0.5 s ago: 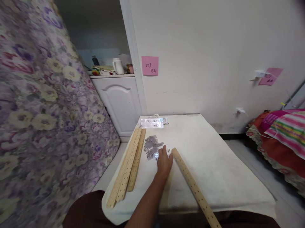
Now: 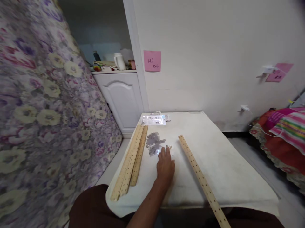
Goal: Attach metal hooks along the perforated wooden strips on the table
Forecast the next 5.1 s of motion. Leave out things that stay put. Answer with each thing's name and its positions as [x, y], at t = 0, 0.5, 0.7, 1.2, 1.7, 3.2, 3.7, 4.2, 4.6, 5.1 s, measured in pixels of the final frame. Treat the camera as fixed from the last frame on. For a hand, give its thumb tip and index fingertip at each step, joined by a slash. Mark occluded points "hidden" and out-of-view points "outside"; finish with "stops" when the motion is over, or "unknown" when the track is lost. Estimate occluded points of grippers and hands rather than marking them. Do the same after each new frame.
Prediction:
perforated wooden strip: hidden [160, 161] [146, 155] [136, 157] [136, 156] stops
left hand: [172, 161]/[168, 148] [154, 178]/[158, 173] [140, 179]/[143, 173] [127, 180]/[131, 175] [127, 182]/[130, 176] [166, 190]/[167, 192] unknown

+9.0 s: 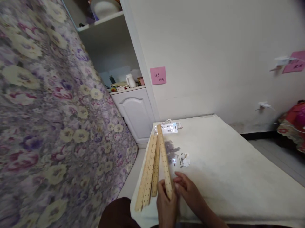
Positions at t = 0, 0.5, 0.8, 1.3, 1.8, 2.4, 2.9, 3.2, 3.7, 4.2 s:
perforated wooden strip: [164, 159] [191, 167] [208, 193] [211, 189] [212, 190] stops
metal hook with white pad: hidden hidden hidden hidden hidden [187, 163] [187, 164] [188, 164] [175, 165] [168, 169]
left hand: [173, 186]/[168, 182] [191, 199]/[185, 184] [172, 185]/[166, 175] [174, 186]/[169, 172] [176, 186]/[172, 172] [175, 186]/[173, 173] [175, 188]/[173, 174] [174, 188]/[173, 174] [173, 190]/[172, 176] [172, 192]/[171, 179]
right hand: [176, 185]/[174, 175] [202, 186]/[198, 178] [221, 207]/[212, 195] [221, 194]/[212, 185] [218, 189]/[212, 181] [190, 166]/[185, 161] [191, 167]/[187, 163] [191, 164]/[187, 163] [178, 163]/[175, 163] [170, 165]/[165, 165]

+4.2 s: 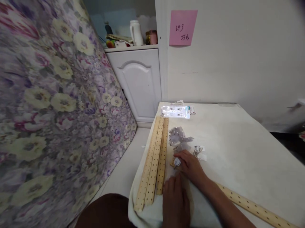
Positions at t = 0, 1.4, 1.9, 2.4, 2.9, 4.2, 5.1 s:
perforated wooden strip: [224, 191] [224, 191] [224, 191] [224, 191] [224, 191] [229, 194] [218, 196]
left hand: [181, 191]/[180, 175] [181, 182]/[179, 168] [181, 183]/[179, 168] [182, 183]/[179, 168] [181, 183]/[179, 168] [184, 186]/[183, 172] [184, 185]/[184, 173]
right hand: [181, 158]/[174, 157] [179, 160]/[174, 159] [179, 162]/[174, 158] [180, 162]/[174, 158] [181, 162]/[175, 158] [218, 191]/[213, 182] [211, 160]/[207, 157]

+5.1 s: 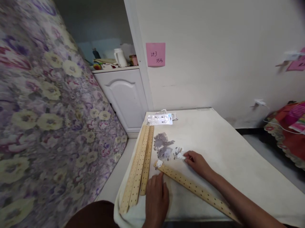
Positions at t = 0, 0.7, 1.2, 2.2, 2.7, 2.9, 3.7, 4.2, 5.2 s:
metal hook with white pad: [183, 156] [179, 154] [181, 157] [170, 171] stops
left hand: [164, 184]/[164, 174] [164, 184]/[164, 174] [164, 185]/[165, 175] [164, 189]/[167, 179] [171, 193]/[172, 179] stops
right hand: [187, 159]/[185, 157] [182, 157]/[183, 157] [182, 156]/[183, 157] [172, 168]/[170, 170] stops

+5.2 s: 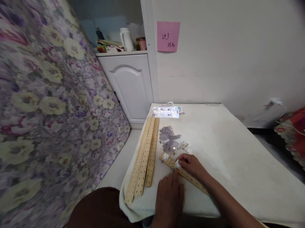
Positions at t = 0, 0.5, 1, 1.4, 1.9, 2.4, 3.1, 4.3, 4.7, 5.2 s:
metal hook with white pad: hidden hidden hidden hidden hidden hidden hidden [198, 155] [199, 174] [194, 175]
left hand: [178, 186]/[177, 171] [175, 185]/[175, 174] [173, 176]/[176, 174] [174, 175]/[177, 173] [174, 175]/[177, 174] [174, 175]/[176, 173] [173, 176]/[176, 175] [174, 177]/[174, 179] [188, 200]/[191, 199] [188, 191]/[191, 191]
right hand: [180, 162]/[178, 163] [180, 163]/[178, 163] [180, 163]/[177, 164] [180, 164]/[177, 164] [178, 163]/[177, 163] [178, 165]/[176, 164] [178, 165]/[176, 163] [201, 159]/[199, 155] [203, 175]/[197, 169] [198, 174]/[191, 170]

